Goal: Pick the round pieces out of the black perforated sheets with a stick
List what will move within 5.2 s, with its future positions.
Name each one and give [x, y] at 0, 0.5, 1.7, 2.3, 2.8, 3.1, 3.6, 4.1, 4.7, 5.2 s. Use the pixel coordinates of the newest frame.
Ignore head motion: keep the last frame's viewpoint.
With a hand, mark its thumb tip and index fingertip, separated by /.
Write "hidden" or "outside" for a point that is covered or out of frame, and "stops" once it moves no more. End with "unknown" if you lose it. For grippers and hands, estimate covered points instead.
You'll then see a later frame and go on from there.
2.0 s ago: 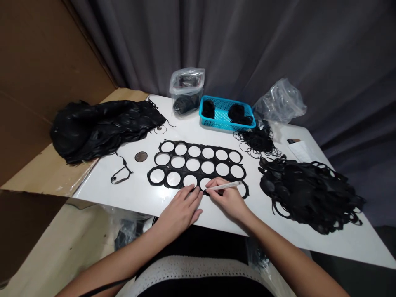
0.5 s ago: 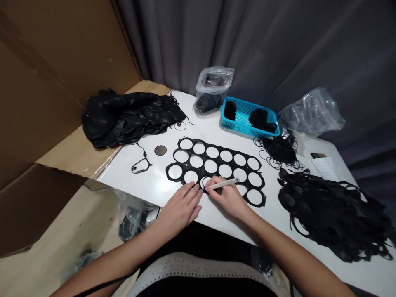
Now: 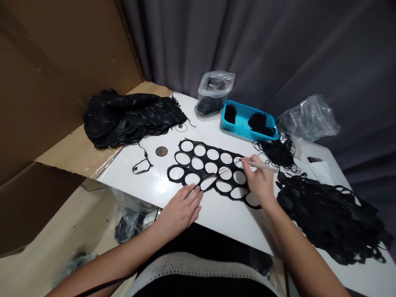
white stick: [260, 167] [210, 177] [214, 177] [192, 169] [190, 174] [183, 194] [274, 139] [307, 143] [285, 170] [284, 182]
bunch of thin black rings: hidden hidden hidden hidden hidden hidden [245, 145] [288, 144] hidden hidden
left hand: [201, 207]/[204, 194] [187, 204]/[190, 191] [186, 203]/[190, 192] [173, 196]/[175, 185] [172, 197]/[176, 185] [171, 197]/[176, 186] [167, 193]/[172, 185] [199, 172]/[198, 173] [236, 180]/[245, 172] [244, 201]/[253, 188]
right hand: [243, 162]/[241, 167] [195, 181]/[195, 185] [208, 173]/[203, 176] [177, 176]/[180, 181] [176, 180]/[177, 183] [175, 189]/[172, 192] [249, 139]/[258, 146] [296, 135]/[301, 143] [265, 163]/[263, 168] [265, 177]/[266, 183]

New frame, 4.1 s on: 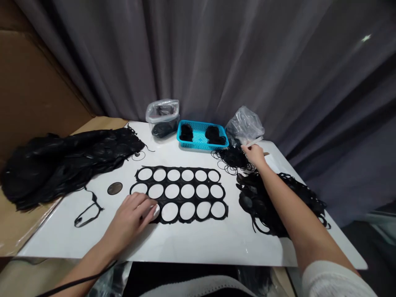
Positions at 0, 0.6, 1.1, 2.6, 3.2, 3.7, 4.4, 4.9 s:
white stick: [251, 148] [237, 178] [239, 190] [244, 218] [241, 220] [231, 235] [240, 201] [231, 210]
bunch of thin black rings: hidden hidden hidden hidden hidden hidden [219, 200] [206, 213]
left hand: [154, 207]/[156, 208] [202, 200]/[208, 189] [211, 221]/[217, 204] [209, 234]/[219, 219] [209, 233]/[220, 220] [208, 231]/[219, 219] [196, 236]/[203, 220] [198, 231]/[202, 210]
right hand: [241, 143]/[247, 149] [219, 176]/[221, 180] [223, 189]/[226, 195] [228, 215]/[225, 217] [226, 216]/[223, 218] [222, 222]/[216, 223] [222, 200]/[222, 206] [209, 212]/[213, 217]

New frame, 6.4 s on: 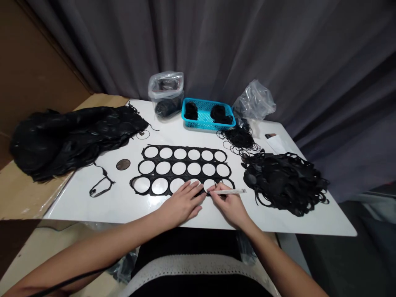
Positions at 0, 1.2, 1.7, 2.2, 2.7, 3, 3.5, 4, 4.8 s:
white stick: [228, 191] [229, 162] [223, 170] [245, 148] [221, 154] [222, 153] [235, 140] [253, 131] [215, 156]
bunch of thin black rings: hidden hidden hidden hidden [209, 155] [208, 155] [222, 147] [236, 139] [201, 160]
left hand: [201, 206]/[207, 195] [202, 193]/[206, 178] [201, 192]/[206, 177] [200, 195]/[205, 178] [203, 176]/[204, 161] [202, 176]/[205, 162] [201, 178]/[204, 163] [199, 174]/[202, 161] [198, 153]/[202, 139]
right hand: [212, 191]/[213, 197] [217, 165]/[221, 171] [210, 172]/[212, 177] [236, 147]/[234, 151] [208, 156]/[210, 160] [209, 156]/[210, 160] [230, 140]/[228, 143] [234, 132]/[241, 136] [209, 162]/[213, 164]

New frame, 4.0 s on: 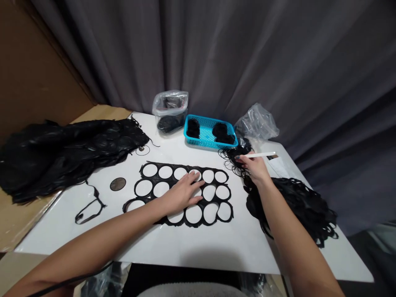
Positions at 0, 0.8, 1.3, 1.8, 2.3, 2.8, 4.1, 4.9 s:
white stick: [257, 155] [220, 183] [209, 172] [208, 176] [241, 155] [207, 189] [214, 198] [209, 226]
bunch of thin black rings: [239, 162] [204, 185] hidden hidden hidden [193, 193] [199, 201] [196, 214]
left hand: [200, 198]/[204, 183] [201, 176]/[205, 160] [187, 196]/[192, 184] [188, 198]/[192, 184] [187, 197]/[192, 185] [187, 221]/[192, 204] [188, 244]/[191, 227] [186, 242]/[192, 228]
right hand: [238, 154]/[245, 158] [213, 192]/[217, 191] [197, 174]/[203, 179] [195, 180]/[198, 185] [228, 153]/[231, 157] [193, 195]/[201, 197] [201, 201]/[207, 204] [195, 225]/[199, 233]

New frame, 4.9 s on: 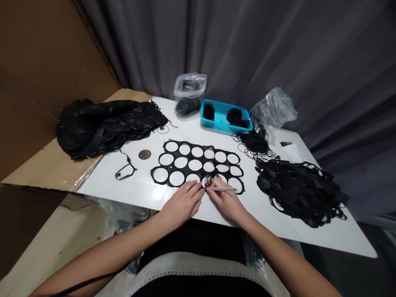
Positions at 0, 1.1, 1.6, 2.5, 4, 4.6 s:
white stick: [222, 189] [237, 166] [209, 181] [200, 198] [199, 182] [220, 136]
bunch of thin black rings: [210, 179] [220, 171] [213, 173] [201, 177] [193, 165] [205, 145]
left hand: [200, 200]/[206, 191] [187, 198]/[193, 191] [186, 202]/[192, 194] [185, 204]/[191, 194] [189, 187]/[193, 175] [191, 174]/[193, 160]
right hand: [209, 187]/[212, 194] [221, 167]/[226, 172] [194, 186]/[197, 191] [191, 195]/[188, 199] [197, 172]/[195, 176] [203, 141]/[206, 144]

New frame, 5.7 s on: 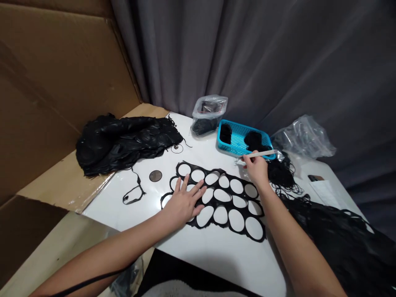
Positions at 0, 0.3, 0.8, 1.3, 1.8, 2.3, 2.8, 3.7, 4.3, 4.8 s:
white stick: [259, 154] [232, 158] [209, 173] [242, 151] [205, 156] [194, 167] [211, 148] [190, 183] [194, 178] [197, 174]
bunch of thin black rings: [241, 160] [216, 165] [208, 165] [200, 165] [191, 165] [184, 171] [183, 175] [180, 182] [187, 168] [182, 188]
left hand: [204, 205]/[207, 188] [200, 199]/[196, 183] [196, 201]/[195, 184] [195, 202]/[194, 185] [188, 197]/[184, 180] [187, 197]/[184, 180] [187, 196]/[184, 181] [177, 211]/[179, 196] [175, 209]/[178, 197] [168, 217]/[173, 208]
right hand: [242, 153]/[244, 158] [214, 159]/[217, 162] [197, 176]/[199, 180] [228, 152]/[229, 157] [190, 159]/[195, 162] [183, 172]/[187, 176] [207, 150]/[206, 155] [177, 190]/[184, 193] [196, 170]/[195, 175] [181, 184]/[187, 187]

